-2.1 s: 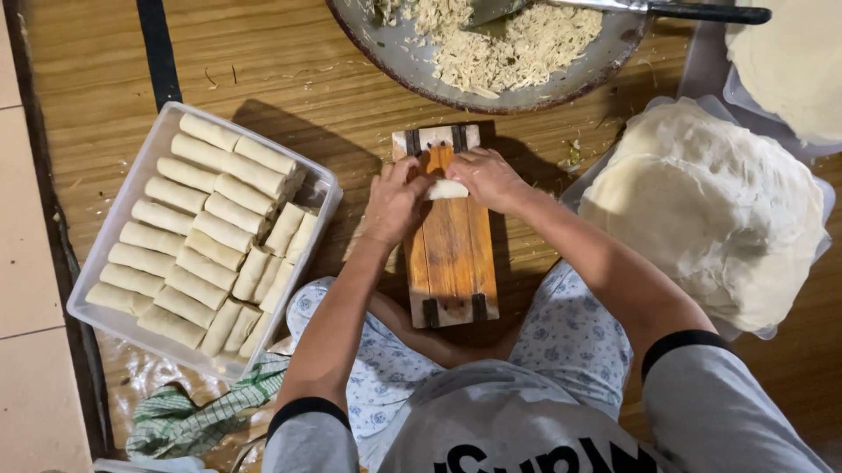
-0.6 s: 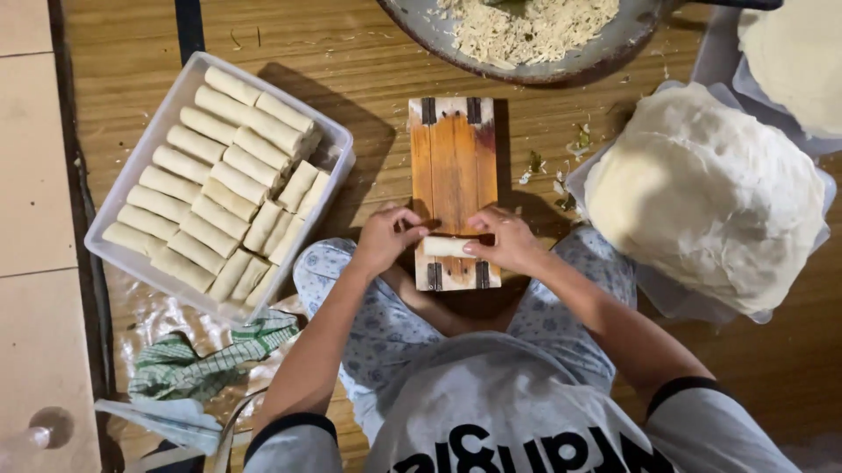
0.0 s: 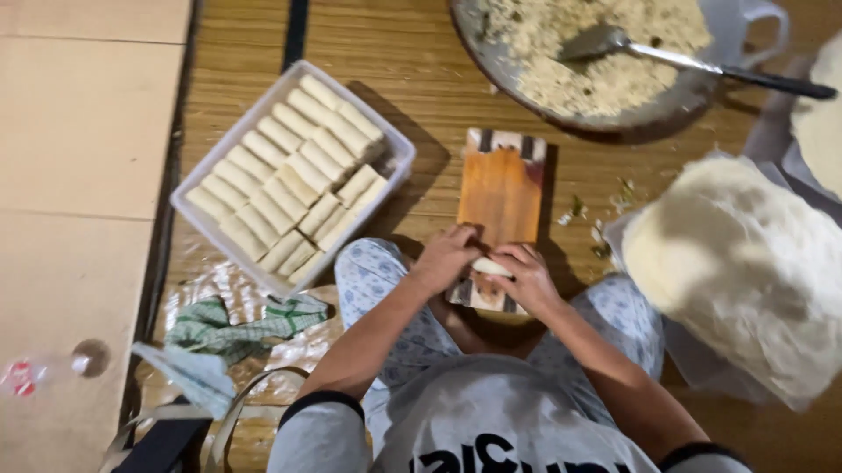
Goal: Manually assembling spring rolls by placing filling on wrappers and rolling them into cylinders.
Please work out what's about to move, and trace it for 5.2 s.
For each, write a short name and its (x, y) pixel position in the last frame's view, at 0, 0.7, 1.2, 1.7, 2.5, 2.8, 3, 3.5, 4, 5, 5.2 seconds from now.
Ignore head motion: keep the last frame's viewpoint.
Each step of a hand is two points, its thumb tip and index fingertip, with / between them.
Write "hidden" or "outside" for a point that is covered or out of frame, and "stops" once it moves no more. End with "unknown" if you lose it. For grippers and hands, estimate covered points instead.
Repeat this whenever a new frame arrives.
pale spring roll: (491, 267) (442, 252) (402, 235) (314, 250) hidden hidden hidden (273, 255) stops
pale spring roll wrapper: hidden hidden hidden hidden (711, 233) (711, 233) (711, 233) (692, 232) (691, 232) (831, 284) outside
left hand: (476, 263)/(475, 259) (410, 253)/(409, 243) (384, 238)/(363, 215) (290, 252)/(296, 248) (432, 226)/(427, 225) (698, 223)/(676, 177) (722, 225)/(688, 184) (728, 229)/(726, 201) (689, 217)/(679, 194) outside outside
right hand: (487, 278)/(490, 258) (444, 280)/(443, 249) (415, 271)/(413, 246) (441, 265)/(436, 248) (701, 279)/(697, 271) (768, 240)/(766, 235) (759, 230)/(757, 224) (677, 175)/(697, 185) (674, 177)/(695, 182) outside outside

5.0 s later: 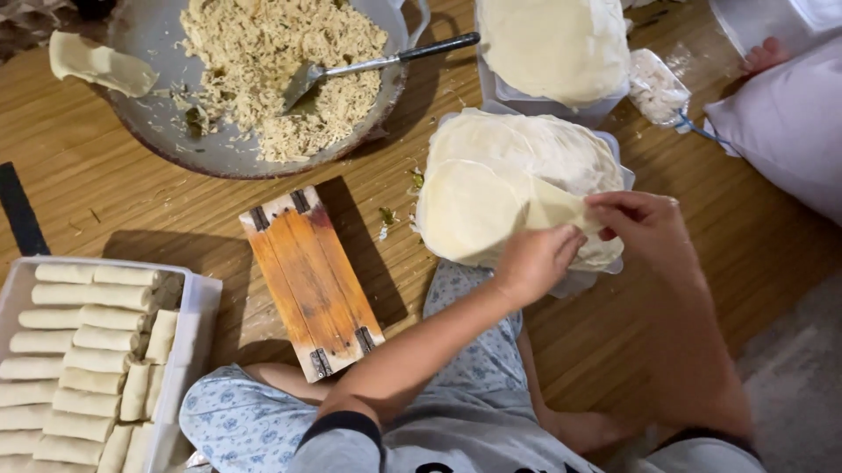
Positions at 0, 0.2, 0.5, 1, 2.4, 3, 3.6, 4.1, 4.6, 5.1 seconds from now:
pale spring roll wrapper: (555, 210) (576, 244) (481, 316) (330, 338) (288, 276) (266, 292) (246, 277) stops
pinch of shredded filling: hidden hidden hidden hidden hidden hidden hidden hidden (298, 119) (275, 291)
left hand: (579, 239)/(570, 249) (559, 231)/(566, 238) (476, 323)/(487, 299) (305, 359)/(306, 318) (278, 315)/(275, 292) (294, 344)/(258, 313) (275, 331)/(236, 307) (276, 332)/(238, 308) (274, 333)/(239, 308) (246, 322)/(225, 305)
right hand: (601, 215)/(592, 203) (600, 247)/(598, 221) (533, 288)/(530, 284) (358, 335)/(366, 314) (339, 281)/(326, 277) (321, 275)/(308, 254) (281, 133)/(276, 144) (299, 135)/(300, 139) (290, 132)/(286, 122) (268, 302)/(254, 298)

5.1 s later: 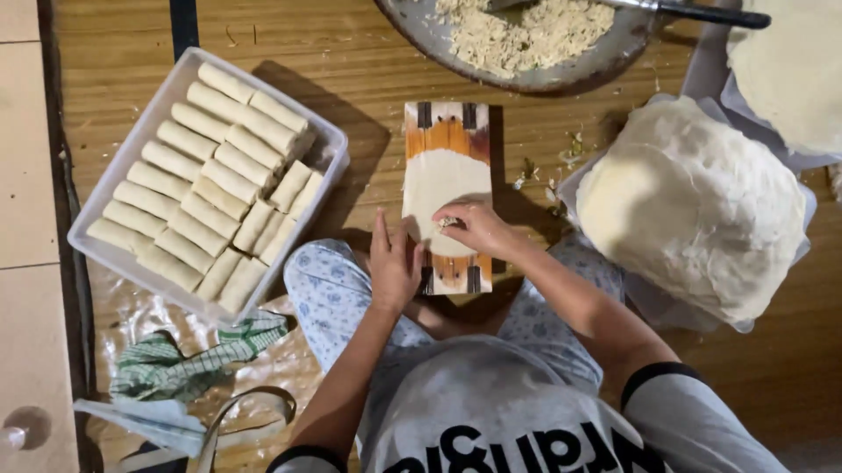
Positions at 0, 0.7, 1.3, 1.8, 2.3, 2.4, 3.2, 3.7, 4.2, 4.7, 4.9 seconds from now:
pinch of shredded filling: (447, 222) (450, 230) (456, 233) (461, 235) (458, 230) (458, 230) (458, 230) (458, 230) (462, 235) (461, 233) (457, 229)
left hand: (421, 244)/(407, 218) (437, 238)/(439, 226) (454, 245)/(454, 222) (458, 243)/(453, 221) (442, 225)/(438, 216) (437, 223)/(435, 217) (430, 239)/(424, 230) (428, 252)/(426, 247) (451, 251)/(450, 225) (448, 241)/(439, 222) (456, 266)/(457, 268)
right hand: (448, 233)/(436, 223) (470, 232)/(472, 234) (464, 247)/(462, 230) (564, 88)/(557, 79) (536, 55)/(537, 60) (538, 50)/(540, 51) (543, 81)/(541, 66) (470, 234)/(464, 232) (463, 253)/(456, 221) (473, 246)/(470, 216) (485, 242)/(485, 228)

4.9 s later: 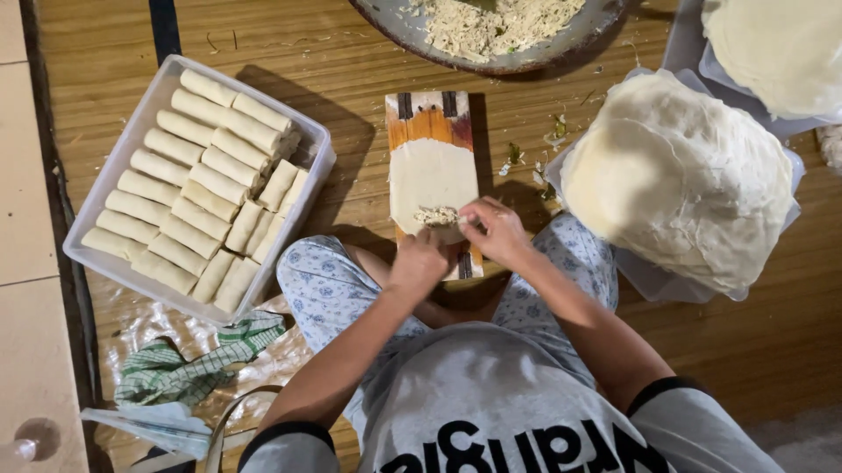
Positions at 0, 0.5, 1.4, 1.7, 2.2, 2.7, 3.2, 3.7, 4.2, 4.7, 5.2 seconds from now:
pale spring roll wrapper: (433, 188) (436, 188) (437, 181) (435, 181) (436, 180) (436, 182) (430, 182) (422, 182) (424, 186) (418, 181) (417, 182)
left hand: (436, 252)/(437, 253) (437, 242)/(431, 233) (423, 210)/(421, 208) (457, 246)/(451, 207) (464, 243)/(458, 210) (460, 232)/(459, 208) (437, 244)/(448, 198) (452, 239)/(450, 204) (411, 223)/(396, 223) (401, 217)/(399, 216) (425, 215)/(421, 206)
right hand: (464, 227)/(462, 213) (453, 240)/(452, 235) (457, 212)/(455, 199) (456, 212)/(455, 201) (473, 194)/(472, 188) (464, 258)/(478, 236) (450, 258)/(474, 230) (452, 262)/(473, 232) (461, 227)/(460, 215) (413, 222)/(411, 218) (408, 182)/(413, 157)

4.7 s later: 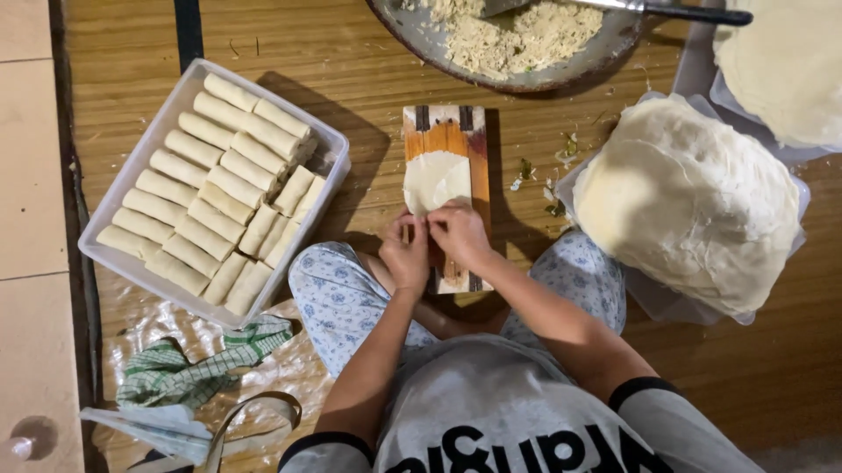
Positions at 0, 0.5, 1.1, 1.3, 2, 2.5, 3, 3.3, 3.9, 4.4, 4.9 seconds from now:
pale spring roll wrapper: (438, 185) (436, 186) (435, 183) (435, 186) (451, 186) (453, 181) (452, 176) (454, 172) (456, 168) (453, 162) (450, 150)
left hand: (420, 220)/(419, 219) (444, 219)/(441, 210) (445, 224)/(443, 205) (458, 225)/(444, 204) (451, 210)/(432, 174) (449, 228)/(450, 210) (442, 195)/(436, 195) (459, 212)/(457, 185) (446, 178)/(452, 167) (442, 174)/(439, 162) (436, 171)/(433, 146)
right hand: (431, 225)/(429, 221) (426, 185)/(432, 161) (427, 181)/(435, 169) (426, 171)/(430, 170) (488, 201)/(492, 200) (464, 228)/(465, 209) (469, 198)/(466, 194) (463, 210)/(466, 192) (467, 178)/(471, 171) (469, 175)/(469, 166) (460, 174)/(464, 143)

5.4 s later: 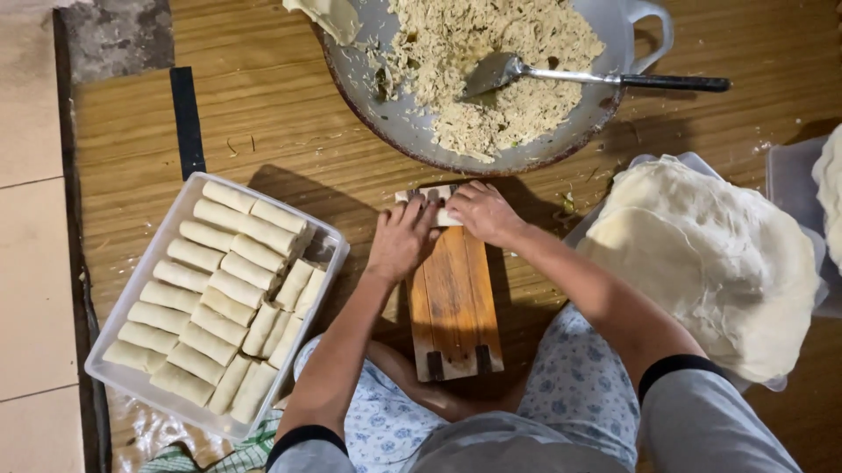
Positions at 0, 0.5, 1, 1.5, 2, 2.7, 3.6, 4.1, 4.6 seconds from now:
pale spring roll wrapper: (446, 215) (447, 286) (452, 339) (447, 340) (401, 324) (275, 282) (323, 288) (356, 292) (356, 292)
left hand: (435, 231)/(433, 202) (429, 288)/(433, 277) (440, 354)/(446, 315) (429, 348)/(436, 327) (396, 329)/(394, 319) (283, 286)/(281, 277) (351, 274)/(350, 255) (673, 233)/(684, 224) (705, 224)/(722, 211)
right hand: (451, 212)/(453, 207) (468, 283)/(459, 279) (454, 357)/(453, 320) (450, 359)/(448, 328) (409, 348)/(413, 315) (403, 357)/(397, 336) (543, 358)/(540, 349) (724, 243)/(730, 234) (715, 241)/(721, 235)

